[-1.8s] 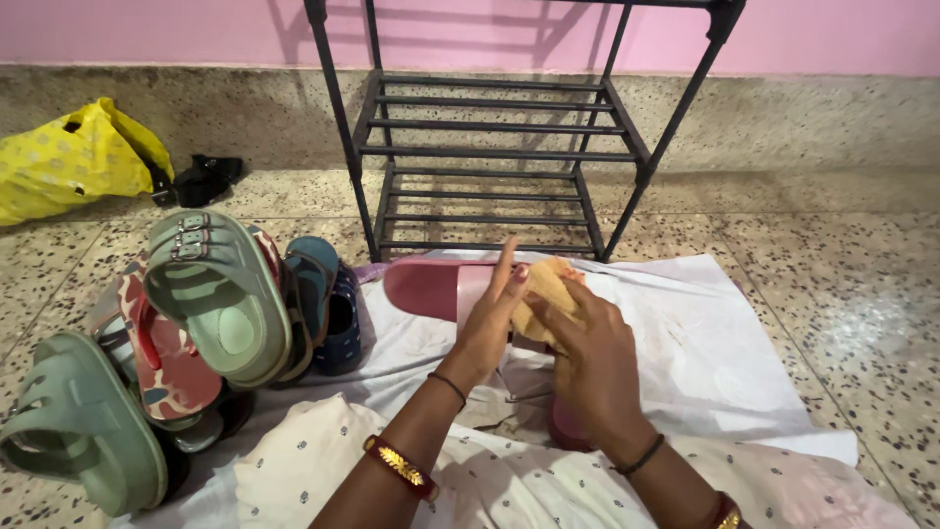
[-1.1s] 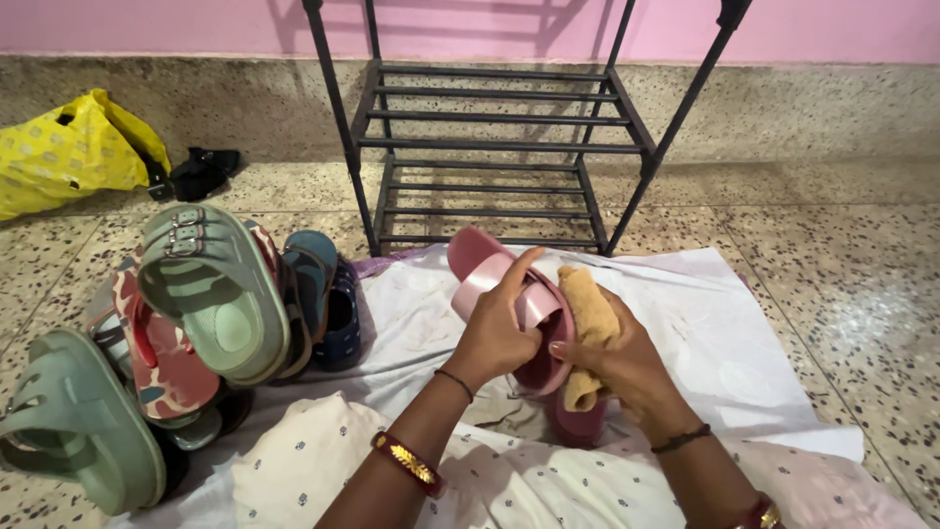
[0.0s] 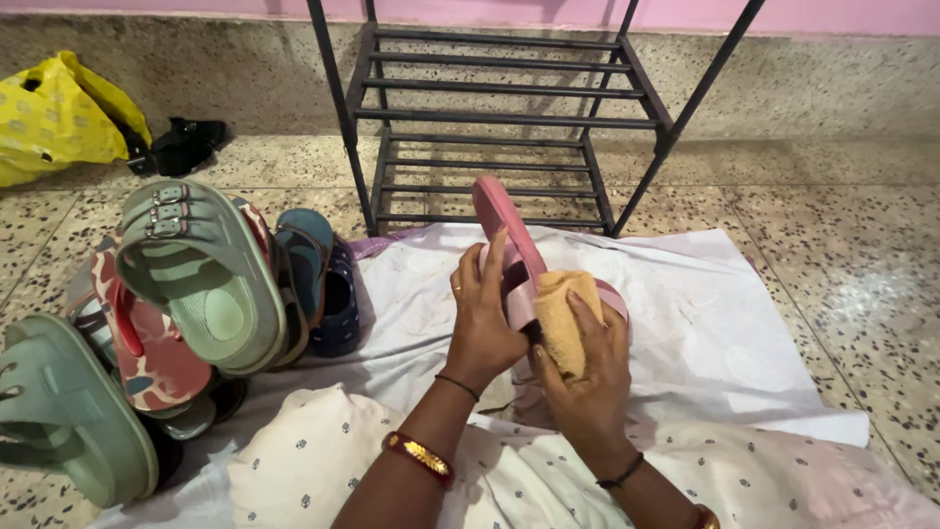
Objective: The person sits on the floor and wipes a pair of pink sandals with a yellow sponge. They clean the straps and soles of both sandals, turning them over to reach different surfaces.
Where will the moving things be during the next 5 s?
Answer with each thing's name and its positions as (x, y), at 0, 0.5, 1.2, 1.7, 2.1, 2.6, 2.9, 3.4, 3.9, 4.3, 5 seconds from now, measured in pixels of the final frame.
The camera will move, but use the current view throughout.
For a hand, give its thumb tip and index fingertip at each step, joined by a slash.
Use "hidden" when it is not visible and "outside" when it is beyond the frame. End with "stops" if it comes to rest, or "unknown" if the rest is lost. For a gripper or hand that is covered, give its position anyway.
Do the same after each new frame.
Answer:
pink two-strap sandal: (514, 267) (544, 280) (543, 280) (528, 281) (511, 273) (522, 271) (513, 269) (496, 260) (520, 267) (539, 263) (510, 266)
yellow sponge cloth: (567, 317) (575, 243) (577, 244) (559, 263) (537, 285) (555, 245) (546, 258) (526, 269) (553, 246) (579, 221) (538, 256)
left hand: (532, 325)/(501, 232) (514, 338)/(538, 244) (513, 330)/(536, 239) (522, 319)/(516, 225) (532, 318)/(493, 216) (527, 301)/(501, 214) (529, 293)/(493, 212) (501, 294)/(469, 206) (531, 295)/(496, 214) (525, 310)/(515, 223) (508, 295)/(488, 211)
right hand: (541, 351)/(572, 294) (572, 277)/(569, 222) (578, 275)/(567, 221) (584, 305)/(552, 249) (560, 326)/(522, 276) (579, 290)/(550, 230) (570, 298)/(539, 242) (548, 312)/(514, 259) (572, 290)/(544, 231) (591, 261)/(573, 200) (561, 299)/(528, 244)

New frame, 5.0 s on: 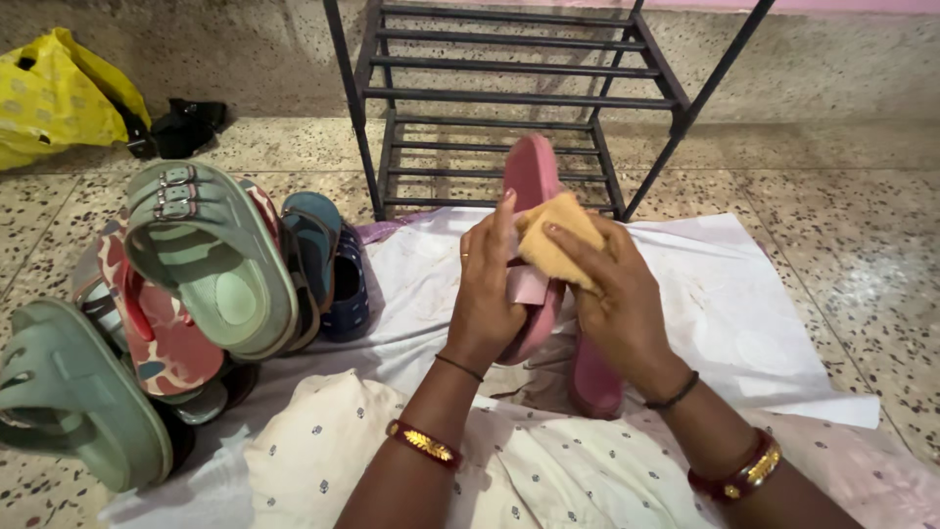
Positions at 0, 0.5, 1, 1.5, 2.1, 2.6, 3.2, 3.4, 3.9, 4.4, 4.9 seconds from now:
pink two-strap sandal: (530, 251) (529, 249) (534, 245) (544, 254) (523, 244) (530, 244) (532, 264) (573, 273) (611, 297) (557, 275) (535, 275)
yellow sponge cloth: (560, 241) (557, 247) (558, 243) (576, 224) (559, 248) (569, 236) (561, 261) (617, 207) (688, 209) (612, 233) (607, 226)
left hand: (526, 282)/(509, 194) (512, 296)/(506, 197) (518, 294)/(509, 194) (542, 283)/(526, 202) (514, 288)/(499, 195) (531, 282)/(507, 197) (535, 288)/(507, 201) (545, 314)/(568, 227) (596, 340)/(635, 264) (576, 326)/(526, 211) (549, 325)/(541, 211)
right hand: (582, 285)/(550, 228) (590, 291)/(546, 238) (587, 289)/(544, 237) (603, 270)/(566, 211) (590, 294)/(546, 239) (587, 285)/(561, 224) (587, 304)/(555, 251) (624, 239)/(618, 187) (638, 225)/(685, 183) (572, 258)/(646, 198) (589, 247)/(611, 180)

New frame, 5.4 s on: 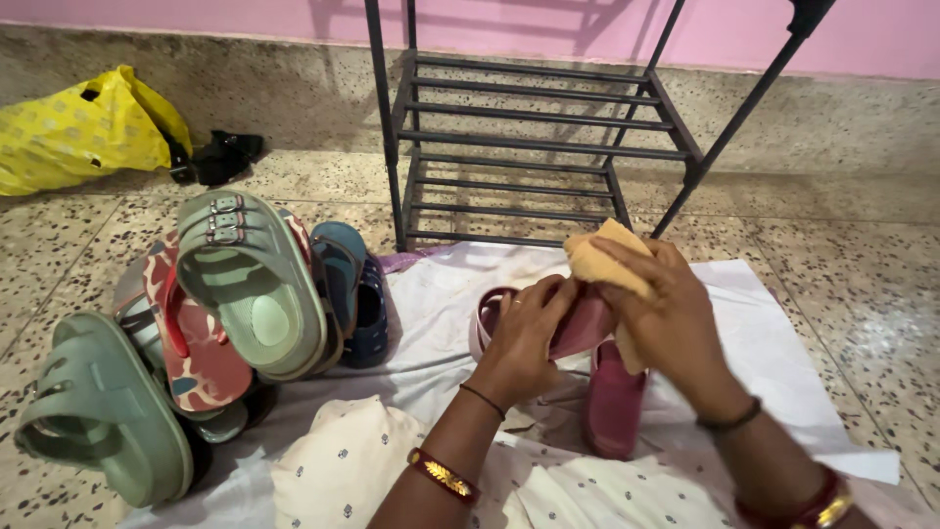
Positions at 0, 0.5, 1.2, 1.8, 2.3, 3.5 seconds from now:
pink two-strap sandal: (546, 319) (541, 320) (546, 295) (539, 281) (531, 274) (530, 264)
yellow sponge cloth: (614, 267) (615, 276) (636, 329) (590, 335) (615, 332) (626, 243)
left hand: (572, 364)/(575, 279) (559, 360)/(577, 289) (510, 329)/(532, 255) (513, 288)/(512, 242) (505, 276)/(498, 239) (523, 288)/(540, 279)
right hand: (603, 293)/(598, 241) (607, 304)/(599, 254) (598, 335)/(627, 287) (575, 332)/(588, 291) (605, 340)/(609, 295) (628, 283)/(624, 222)

